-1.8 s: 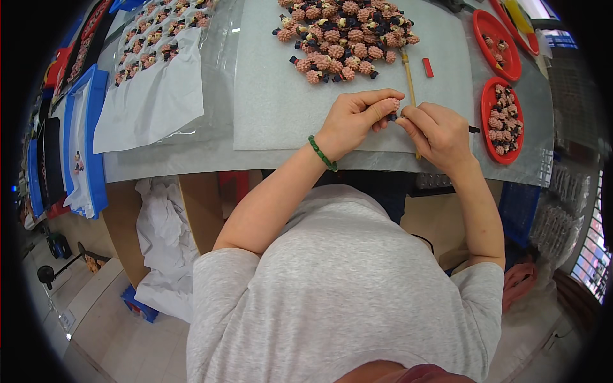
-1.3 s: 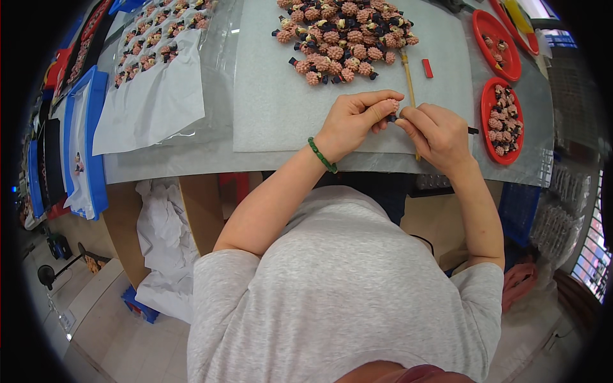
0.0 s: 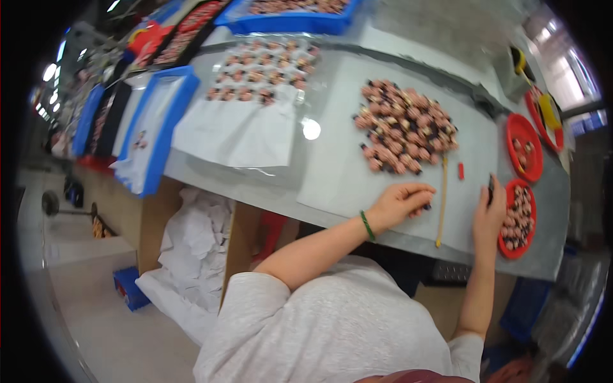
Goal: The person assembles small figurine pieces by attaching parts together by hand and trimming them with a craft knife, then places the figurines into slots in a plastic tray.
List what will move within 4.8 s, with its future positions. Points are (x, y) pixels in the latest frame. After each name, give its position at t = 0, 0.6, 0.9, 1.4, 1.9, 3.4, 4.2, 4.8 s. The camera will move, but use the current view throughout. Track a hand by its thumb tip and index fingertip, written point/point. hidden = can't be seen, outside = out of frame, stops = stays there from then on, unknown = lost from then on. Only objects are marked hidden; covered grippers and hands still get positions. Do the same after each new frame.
black craft knife: (490, 194) (485, 211) stops
pink and navy figurine: (426, 203) (437, 198) (446, 204) (439, 212) (429, 206) hidden hidden hidden
left hand: (428, 195)/(435, 193) (433, 194)/(439, 190) (442, 200)/(448, 196) (436, 211)/(445, 188) (434, 220)/(433, 183) unknown
right hand: (486, 190)/(492, 179) (442, 204)/(445, 198) (454, 207)/(456, 200) (448, 211)/(444, 205) (442, 203)/(441, 200) (395, 216)/(396, 209) (399, 212)/(399, 205) (397, 211)/(397, 203)

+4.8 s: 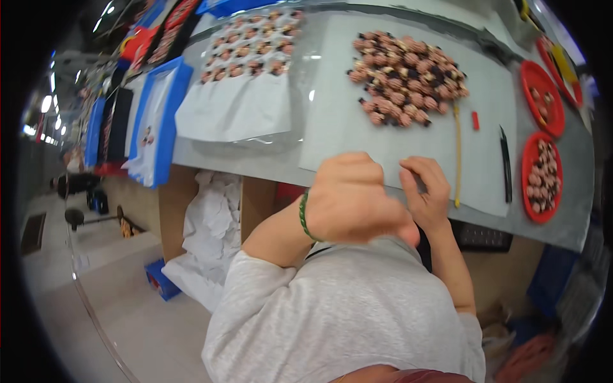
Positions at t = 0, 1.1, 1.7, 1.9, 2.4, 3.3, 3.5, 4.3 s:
pink and navy figurine: hidden (423, 156) (420, 155) (415, 153) (411, 152) (402, 149) (404, 150) (411, 154)
pink and navy figurine: (421, 117) (421, 117) (421, 117) (421, 117) (417, 138) (421, 155) (423, 155) (429, 153)
left hand: (413, 249)/(389, 214) (423, 166)/(427, 143) (413, 150)/(421, 139) (408, 146)/(417, 137) (406, 128)/(413, 132) (415, 155)/(423, 140) (418, 155)/(425, 144) (424, 155)/(429, 146)
right hand: (406, 170)/(406, 161) (435, 160)/(430, 150) (420, 169)/(441, 152) (421, 166)/(436, 151) (426, 149)/(430, 137) (426, 169)/(444, 148) (428, 169)/(442, 151) (506, 165)/(511, 147)

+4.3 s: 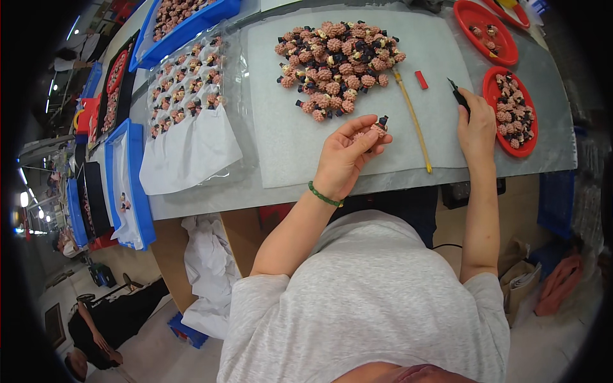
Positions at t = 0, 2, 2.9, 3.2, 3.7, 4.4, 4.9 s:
black craft knife: (464, 103) (411, 155) stops
right hand: (465, 107)/(464, 88) (391, 140)/(395, 134) stops

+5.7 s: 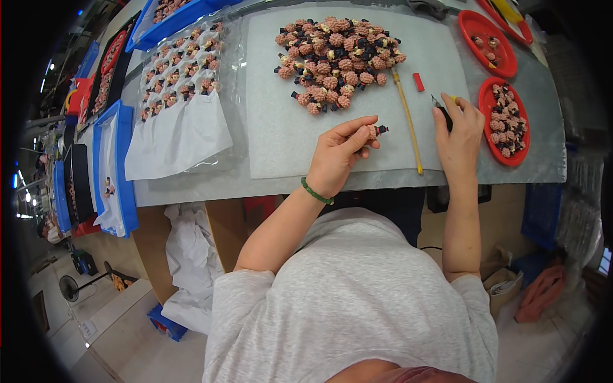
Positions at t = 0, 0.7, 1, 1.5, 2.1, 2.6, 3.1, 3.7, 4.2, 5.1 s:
black craft knife: (447, 120) (451, 129) stops
pink and navy figurine: hidden hidden hidden (352, 129) (352, 132) (351, 133) (353, 132) (354, 141) (337, 128) hidden
pink and navy figurine: (375, 131) (378, 122) (377, 120) (373, 117) (372, 124) (375, 125) (375, 125) (365, 125) (362, 122) (351, 129)
small red block: (419, 82) (419, 82) (413, 90) (402, 103) (381, 128) (383, 129) (395, 129) (410, 96) (419, 73) (419, 73)
left hand: (366, 130)/(375, 119) (372, 123)/(378, 113) (368, 121)/(371, 111) (367, 124)/(373, 111) (367, 129)/(370, 116) (370, 129)/(371, 117) (369, 128)/(372, 117) (352, 118)/(368, 114) (356, 121)/(359, 114) (363, 140)/(359, 108)
right hand: (442, 107)/(447, 95) (420, 102)/(421, 84) (422, 78)/(422, 69) (405, 104)/(403, 95) (384, 124)/(383, 111) (383, 121)/(381, 114) (397, 117)/(394, 113) (401, 102)/(400, 93) (384, 109)/(384, 98) (365, 123)/(364, 116)

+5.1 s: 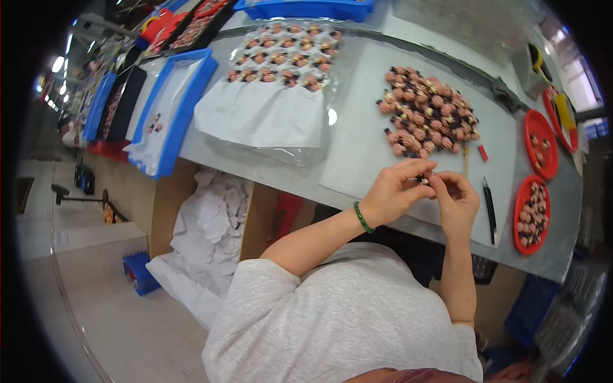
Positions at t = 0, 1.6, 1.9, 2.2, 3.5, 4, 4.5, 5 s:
left hand: (430, 192)/(435, 165) (234, 73)/(213, 69) (361, 137)/(373, 121) (415, 195)/(424, 183) (414, 197)/(419, 187) (419, 198)/(425, 188) (417, 202)/(426, 192) (418, 202)/(428, 195)
right hand: (435, 179)/(435, 173) (459, 193)/(461, 185) (482, 207)/(487, 196) (485, 202)/(491, 196) (537, 186)/(542, 180) (546, 205)/(548, 201) (539, 195)/(541, 190) (443, 177)/(445, 165)

